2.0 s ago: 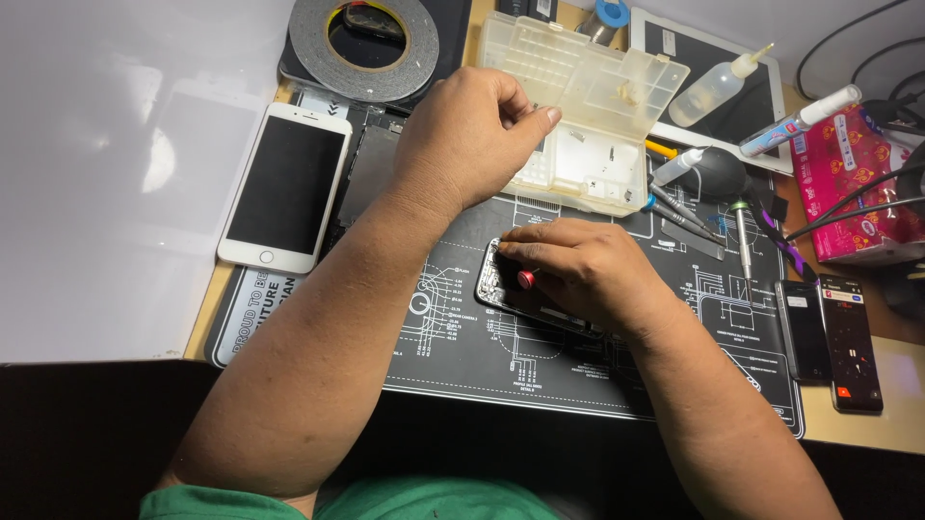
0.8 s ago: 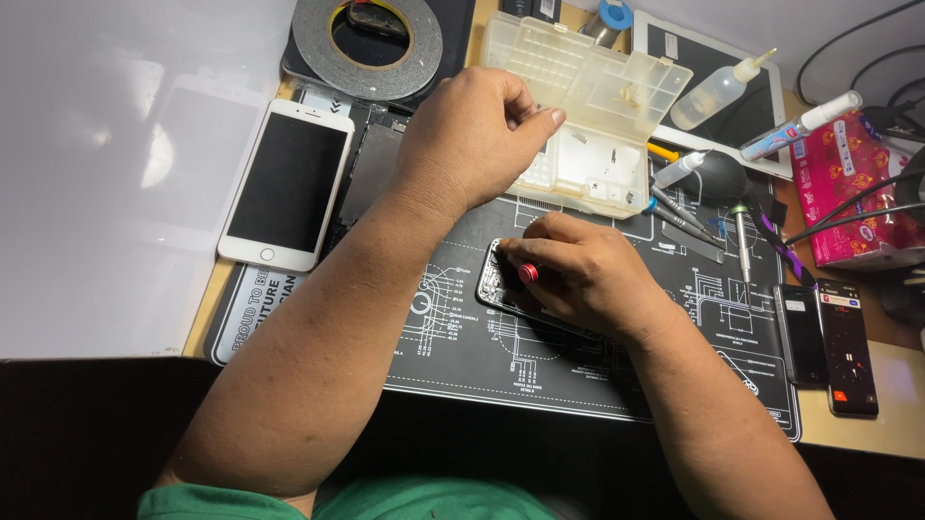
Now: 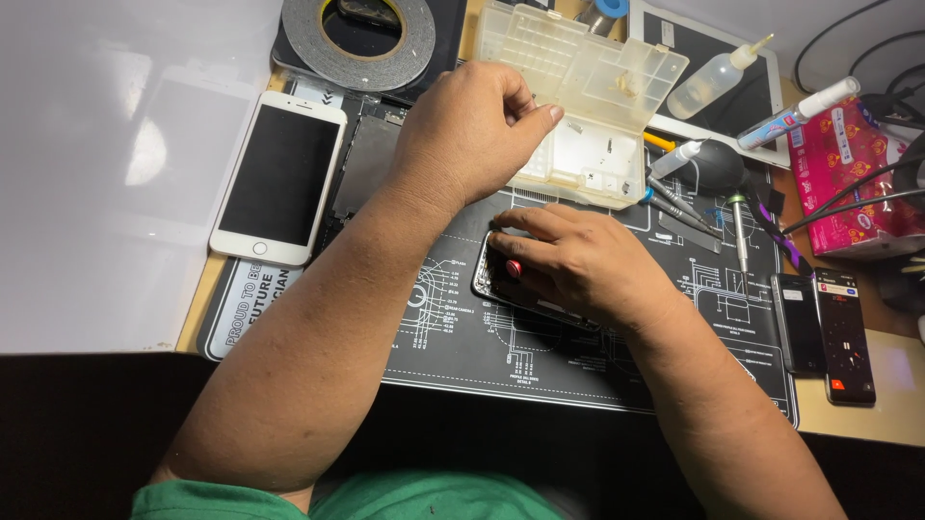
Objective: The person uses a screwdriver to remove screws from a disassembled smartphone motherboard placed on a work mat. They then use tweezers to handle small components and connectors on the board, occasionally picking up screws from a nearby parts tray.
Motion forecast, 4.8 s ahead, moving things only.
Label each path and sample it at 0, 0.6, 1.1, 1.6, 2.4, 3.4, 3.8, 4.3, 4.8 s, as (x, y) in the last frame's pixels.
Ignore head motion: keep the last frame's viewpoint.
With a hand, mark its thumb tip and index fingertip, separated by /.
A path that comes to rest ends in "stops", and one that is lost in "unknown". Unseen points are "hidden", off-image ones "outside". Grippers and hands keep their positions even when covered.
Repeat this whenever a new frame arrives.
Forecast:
red-capped precision screwdriver: (516, 270) (546, 271) (530, 274) (521, 275) (515, 274) (552, 254) (679, 204) (654, 204) (705, 179)
left hand: (558, 114)/(529, 136) (547, 124)/(527, 143) (549, 121)/(529, 138) (544, 126)/(527, 144) (545, 128)/(528, 147) (523, 106)/(516, 120) (515, 121)/(520, 115) (520, 122)/(523, 113) (551, 142)/(560, 127)
right hand: (506, 268)/(490, 244) (535, 268)/(517, 241) (527, 268)/(503, 247) (516, 273)/(501, 251) (510, 272)/(503, 253) (534, 260)/(524, 215) (651, 202)/(644, 183) (630, 205)/(627, 195) (656, 162)/(651, 159)

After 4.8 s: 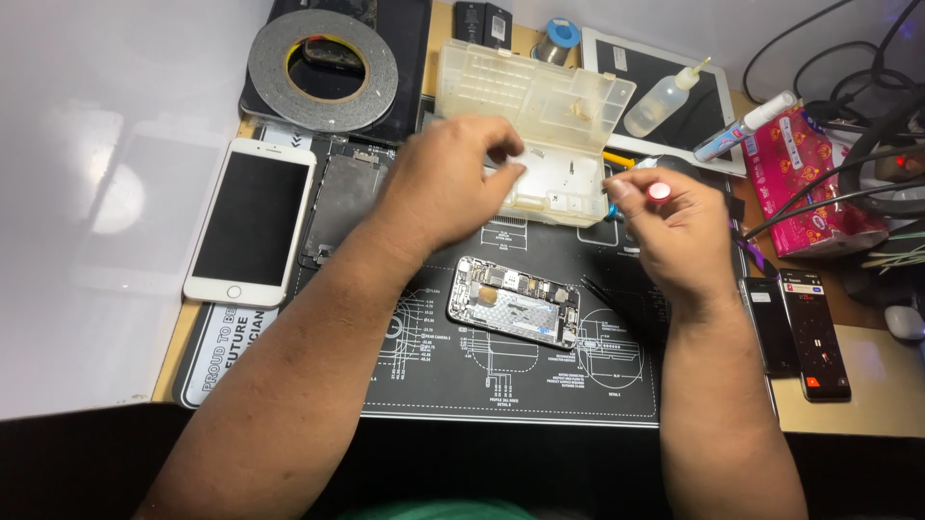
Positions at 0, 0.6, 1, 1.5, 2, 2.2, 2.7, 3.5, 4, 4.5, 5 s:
red-capped precision screwdriver: (659, 195) (621, 197) (582, 216) (580, 220) (563, 224) (515, 248) (485, 259) (522, 244) (575, 226) (580, 229) (734, 190)
left hand: (510, 169)/(517, 156) (551, 210)/(554, 203) (527, 240)/(527, 232) (525, 229)/(522, 238) (506, 186)/(512, 199) (489, 165)/(496, 177) (458, 196)/(453, 221) (462, 221)/(448, 243) (448, 296)/(468, 278) (449, 292)/(466, 275) (449, 295)/(469, 269)
right hand: (612, 182)/(607, 179) (568, 195)/(562, 205) (540, 223)/(542, 230) (538, 225)/(540, 233) (529, 225)/(524, 237) (500, 248)/(497, 248) (479, 266)/(475, 259) (509, 243)/(497, 236) (555, 219)/(546, 220) (563, 219)/(551, 220) (746, 161)/(701, 166)

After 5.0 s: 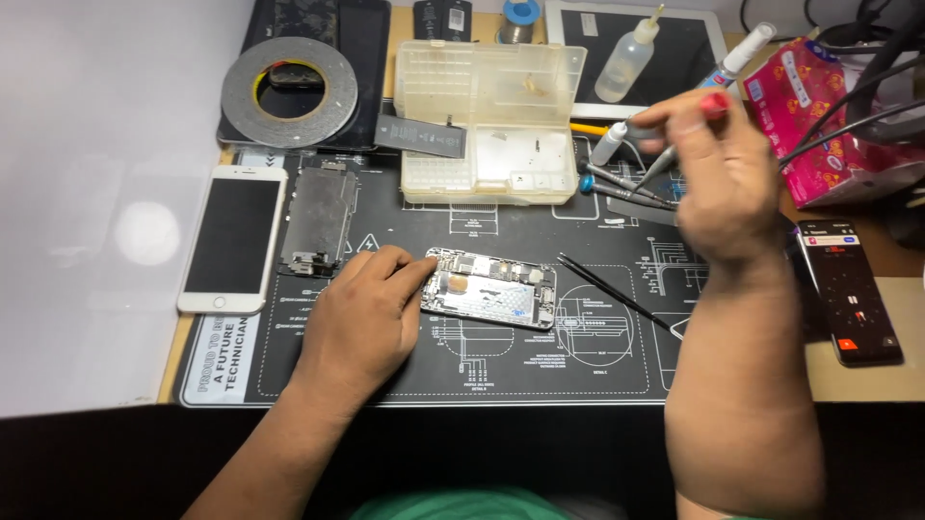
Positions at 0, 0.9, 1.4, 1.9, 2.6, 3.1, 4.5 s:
red-capped precision screwdriver: (679, 144) (611, 146) (610, 141) (591, 144) (578, 144) (487, 201) (635, 117)
right hand: (682, 110)/(644, 124) (585, 156)/(586, 142) (588, 149)/(587, 133) (573, 152)/(571, 137) (556, 148)/(553, 146) (467, 203)/(469, 209) (618, 110)/(616, 123)

